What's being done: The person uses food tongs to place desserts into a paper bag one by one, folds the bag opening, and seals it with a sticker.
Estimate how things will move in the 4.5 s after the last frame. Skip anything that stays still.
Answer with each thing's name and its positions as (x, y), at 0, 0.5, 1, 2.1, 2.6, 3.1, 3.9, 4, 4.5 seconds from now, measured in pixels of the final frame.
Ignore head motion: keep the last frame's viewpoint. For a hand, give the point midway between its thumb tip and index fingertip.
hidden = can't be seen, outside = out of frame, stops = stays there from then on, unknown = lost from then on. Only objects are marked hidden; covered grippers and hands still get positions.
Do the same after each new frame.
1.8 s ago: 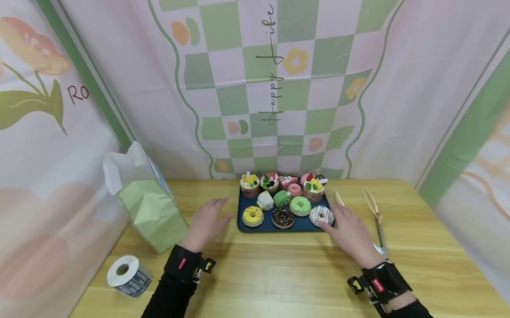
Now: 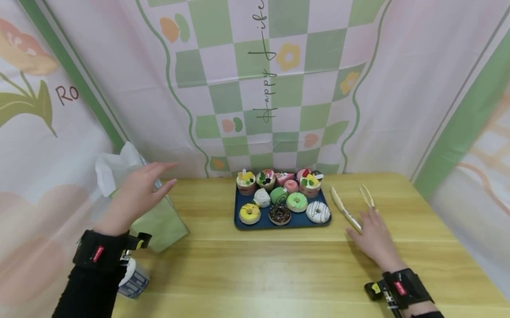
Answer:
green and blue paper bag: (149, 212) (149, 212) (149, 212) (149, 212) (149, 206) (150, 200) (161, 199) (163, 199) (174, 198)
left hand: (182, 173) (163, 171) (138, 170) (115, 180) unknown
right hand: (365, 221) (369, 218) (373, 217) (374, 223) (374, 224) (375, 223) (369, 223) stops

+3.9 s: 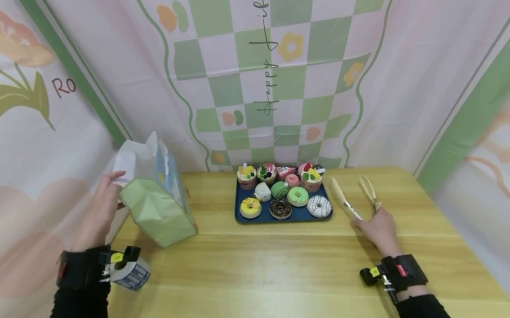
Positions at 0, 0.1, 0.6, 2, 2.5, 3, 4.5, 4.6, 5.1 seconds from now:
green and blue paper bag: (157, 193) (158, 193) (167, 192) (182, 194) (187, 194) (188, 195) (182, 196) stops
cream-tipped food tongs: (361, 208) (360, 208) (361, 206) (352, 210) (346, 219) (343, 221) (343, 219) (343, 218) (340, 213)
white donut with chocolate stripes: (319, 206) (319, 206) (319, 206) (319, 206) (319, 206) (319, 206) (321, 200) (321, 199) (318, 193)
left hand: (126, 179) (128, 178) (134, 177) (153, 179) (156, 180) (158, 181) (156, 194) (155, 195) (154, 200)
right hand: (371, 218) (370, 218) (370, 216) (366, 224) (362, 233) (357, 236) (360, 224) (360, 222) (354, 222)

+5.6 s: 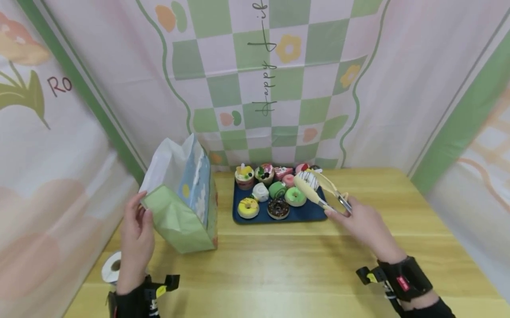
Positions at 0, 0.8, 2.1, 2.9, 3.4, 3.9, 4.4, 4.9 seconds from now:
cream-tipped food tongs: (330, 200) (309, 179) (266, 161) (229, 161) (213, 161) (197, 166) stops
white donut with chocolate stripes: (307, 181) (283, 163) (241, 146) (203, 149) (186, 150) (171, 156) (168, 159) hidden
right hand: (344, 213) (326, 191) (285, 173) (251, 172) (234, 168) (220, 174) (216, 174) (220, 179)

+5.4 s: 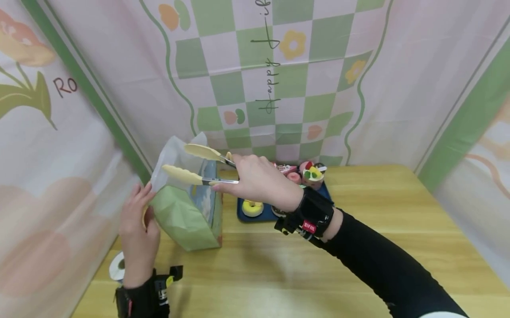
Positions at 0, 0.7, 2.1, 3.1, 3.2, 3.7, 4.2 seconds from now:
cream-tipped food tongs: (208, 170) (218, 170) (275, 181) (289, 200) (290, 201) (294, 210) (295, 212)
right hand: (229, 177) (241, 181) (293, 190) (306, 208) (306, 209) (311, 213) (313, 217)

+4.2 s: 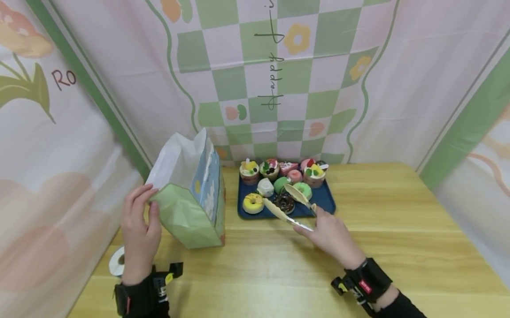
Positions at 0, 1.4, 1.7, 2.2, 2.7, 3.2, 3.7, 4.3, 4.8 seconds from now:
cream-tipped food tongs: (297, 210) (296, 216) (296, 216) (296, 217) (296, 215) (295, 209) (295, 198) (292, 177) (278, 167)
chocolate donut with sprinkles: (284, 203) (284, 203) (284, 203) (283, 203) (282, 199) (280, 193) (278, 182) (272, 159) (257, 149)
right hand: (315, 216) (313, 223) (312, 224) (311, 224) (312, 220) (313, 212) (311, 207) (308, 187) (297, 174)

